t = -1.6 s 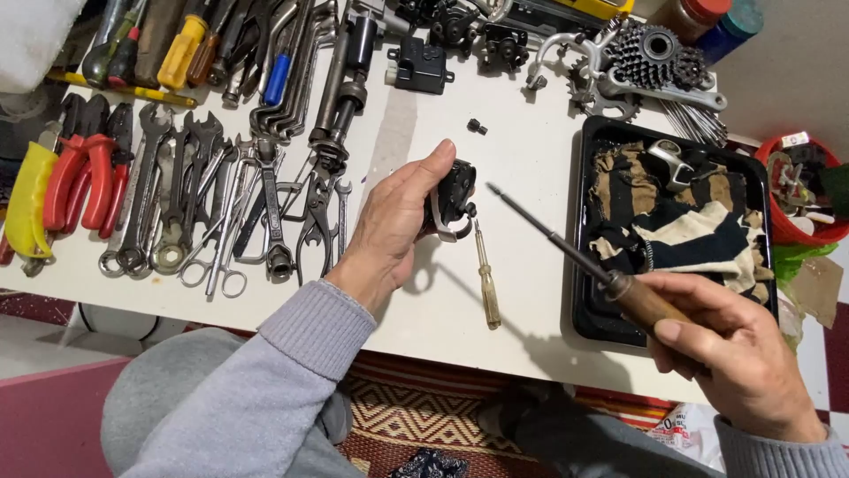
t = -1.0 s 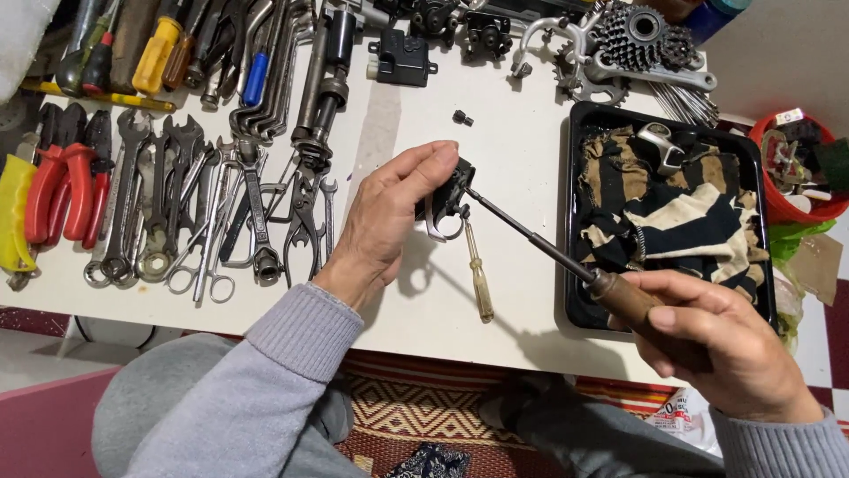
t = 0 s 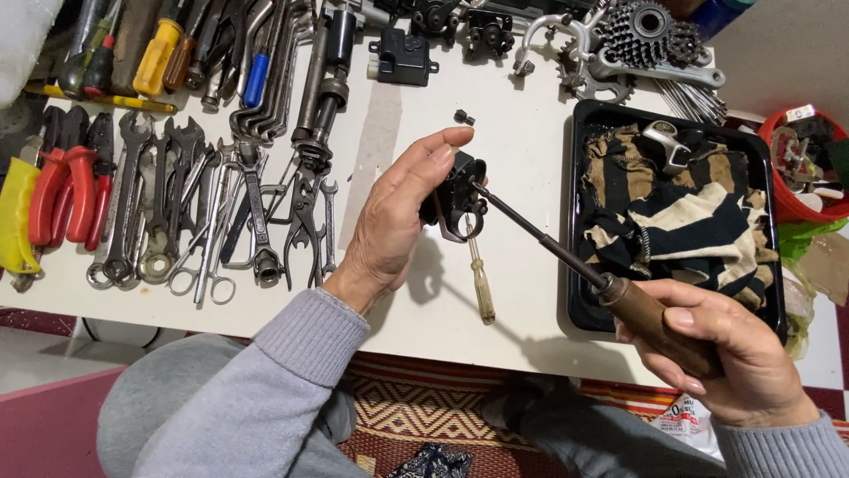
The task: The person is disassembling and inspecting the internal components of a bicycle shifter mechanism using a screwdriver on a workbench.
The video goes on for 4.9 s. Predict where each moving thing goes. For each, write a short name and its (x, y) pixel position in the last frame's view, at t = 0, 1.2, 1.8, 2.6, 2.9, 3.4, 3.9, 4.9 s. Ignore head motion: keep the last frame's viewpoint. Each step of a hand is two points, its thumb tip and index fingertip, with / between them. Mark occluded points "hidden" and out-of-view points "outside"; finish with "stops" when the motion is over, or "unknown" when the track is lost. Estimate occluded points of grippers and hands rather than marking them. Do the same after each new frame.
black and silver bicycle shifter: (456, 193) (452, 185) (424, 193) (437, 205) (436, 206) (428, 203) stops
large wooden-handled screwdriver: (596, 279) (578, 302) (548, 318) (559, 294) (574, 264) (575, 242) stops
left hand: (444, 155)/(471, 132) (491, 214)/(481, 162) (469, 202)/(446, 185) (438, 160)/(443, 170) (437, 160)/(444, 181) (427, 154)/(439, 177) stops
right hand: (672, 310)/(618, 301) (637, 346)/(593, 316) (595, 356)/(546, 330) (628, 303)/(584, 293) (635, 313)/(662, 274) (693, 260)/(685, 235) (660, 283)/(713, 216) (669, 276)/(702, 220)

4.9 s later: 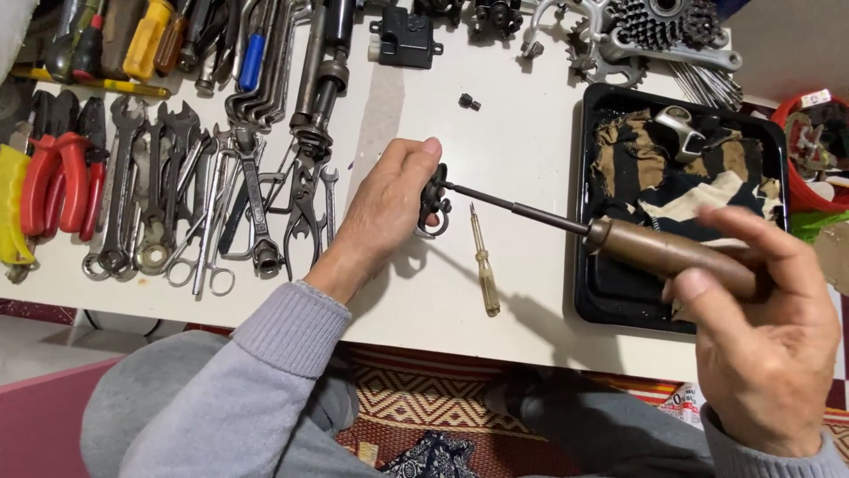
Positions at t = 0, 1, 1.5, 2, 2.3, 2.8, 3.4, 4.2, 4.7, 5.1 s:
black and silver bicycle shifter: (432, 195) (433, 198) (432, 198) (433, 198) (433, 198) (434, 182) (430, 178) (429, 182) (427, 178) (435, 183)
large wooden-handled screwdriver: (588, 231) (586, 233) (584, 234) (587, 229) (588, 230) (599, 230) (597, 226) (586, 232) (585, 231) (571, 262)
left hand: (429, 140)/(441, 167) (431, 142)/(440, 171) (429, 145)/(439, 169) (434, 146)/(440, 174) (433, 143)/(442, 171) (466, 194)/(445, 157) (463, 194)/(440, 154) (461, 195)/(438, 158) (461, 191)/(434, 151) (465, 203)/(447, 157)
right hand: (686, 274)/(724, 216) (709, 256)/(720, 207) (692, 259)/(698, 213) (662, 279)/(715, 204) (669, 282)/(715, 214) (727, 239)/(712, 220) (687, 273)/(715, 217) (699, 244)/(681, 221) (686, 248)/(660, 232) (613, 323)/(597, 258)

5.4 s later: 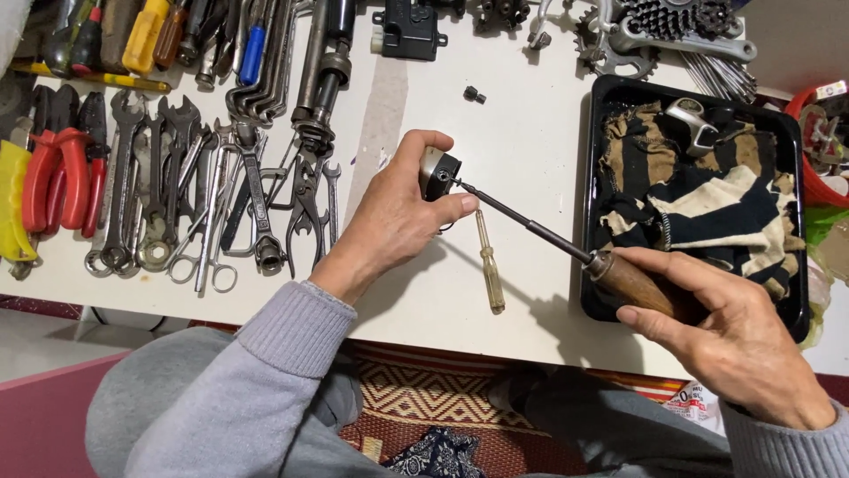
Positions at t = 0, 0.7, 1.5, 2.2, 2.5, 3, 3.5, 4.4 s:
black and silver bicycle shifter: (439, 177) (453, 190) (437, 183) (413, 172) (415, 164) (432, 158) (442, 169) (447, 176)
large wooden-handled screwdriver: (589, 259) (632, 194) (517, 126) (460, 72) (508, 77) (555, 255) (564, 266) (568, 272)
thin black screw: (459, 183) (477, 200) (472, 186) (449, 106) (425, 109) stops
left hand: (474, 198)/(450, 152) (487, 225)/(467, 170) (464, 221)/(444, 159) (442, 212)/(421, 155) (441, 196)/(428, 134) (455, 193)/(445, 112) (466, 194)/(466, 124) (473, 197)/(475, 137)
right hand: (622, 315)/(614, 253) (569, 283)/(585, 256) (478, 199)/(490, 200) (462, 122)/(474, 121) (506, 100)/(508, 112) (566, 275)/(555, 260) (577, 284)/(566, 265) (580, 286)/(565, 275)

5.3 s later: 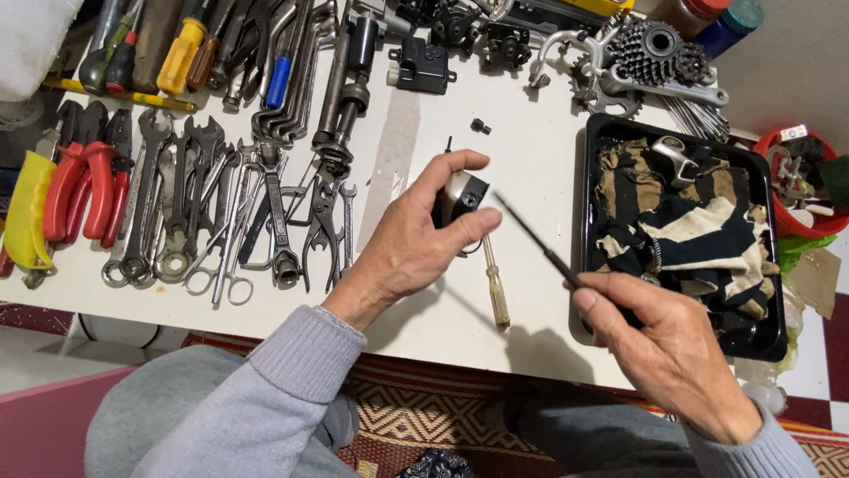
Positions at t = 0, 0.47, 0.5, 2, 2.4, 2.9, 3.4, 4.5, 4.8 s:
black and silver bicycle shifter: (463, 198) (445, 203) (442, 202) (445, 208) (453, 211) (469, 222) (470, 225) (481, 230) (481, 230)
large wooden-handled screwdriver: (576, 281) (536, 265) stops
small clear-handled tester screwdriver: (494, 275) (494, 275) (494, 275) (482, 274) (555, 238) (542, 253) (543, 256) (539, 265) (553, 262)
left hand: (494, 215)/(485, 169) (424, 139)/(464, 149) (418, 137)/(463, 149) (426, 157)/(458, 161) (436, 164)/(471, 160) (467, 173)/(493, 171) (472, 180)/(496, 174) (494, 206)/(506, 195) (490, 197)/(505, 187)
right hand: (584, 299)/(572, 287) (529, 259)/(535, 275) (528, 254)/(530, 271) (487, 296)/(505, 301) (570, 253)/(558, 249) (552, 265)/(535, 248) (557, 267)/(538, 250) (556, 280)/(547, 250) (547, 278)/(540, 243)

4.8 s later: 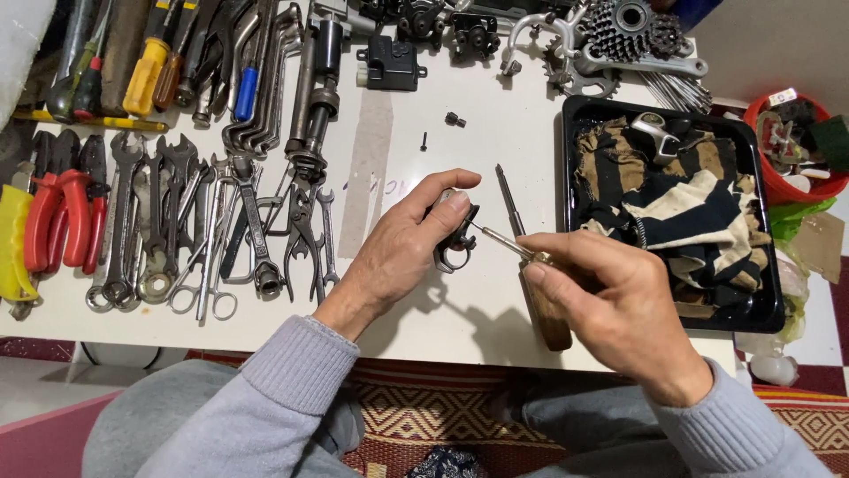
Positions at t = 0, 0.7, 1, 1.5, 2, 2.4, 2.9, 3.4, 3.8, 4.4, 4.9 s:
left hand: (461, 196)/(481, 183) (461, 200)/(479, 189) (461, 206)/(481, 196) (459, 205)/(479, 195) (458, 206)/(479, 198) (458, 207)/(477, 196) (459, 206)/(478, 198) (457, 205)/(475, 199) (460, 207)/(477, 205) (465, 209)/(480, 206) (465, 203)/(479, 199)
right hand: (530, 273)/(520, 238) (515, 269)/(528, 262) (531, 261)/(533, 294) (525, 264)/(522, 261) (518, 251)/(544, 273) (525, 265)/(522, 258) (531, 256)/(522, 280) (528, 255)/(519, 244) (526, 251)/(532, 252) (531, 261)/(531, 258) (534, 250)/(532, 296)

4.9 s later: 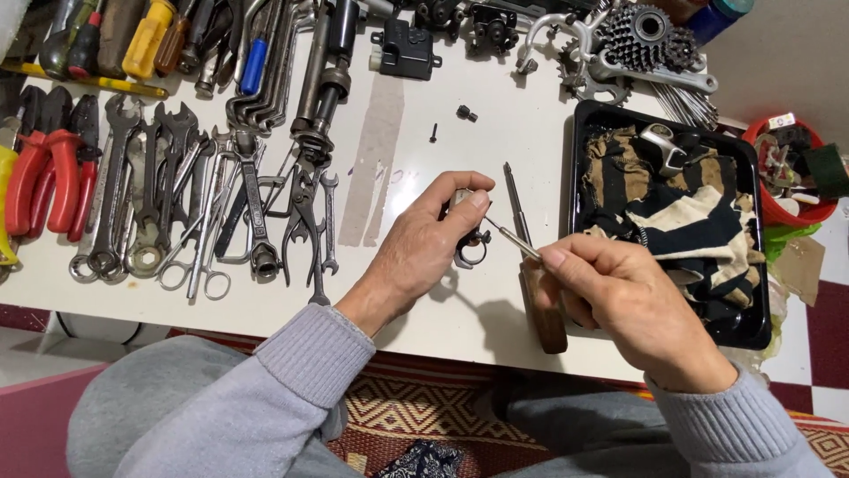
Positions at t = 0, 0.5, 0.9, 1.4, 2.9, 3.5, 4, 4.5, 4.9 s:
left hand: (482, 195)/(493, 193) (484, 203)/(495, 198) (480, 201)/(493, 199) (481, 203)/(492, 202) stops
right hand: (545, 248)/(539, 295) (550, 250)/(538, 287) (538, 262)/(539, 248) (537, 255)/(544, 255) (538, 254)/(549, 261) (543, 257)/(545, 266) (537, 275)/(536, 255) (552, 266)/(536, 246) (542, 265)/(540, 294)

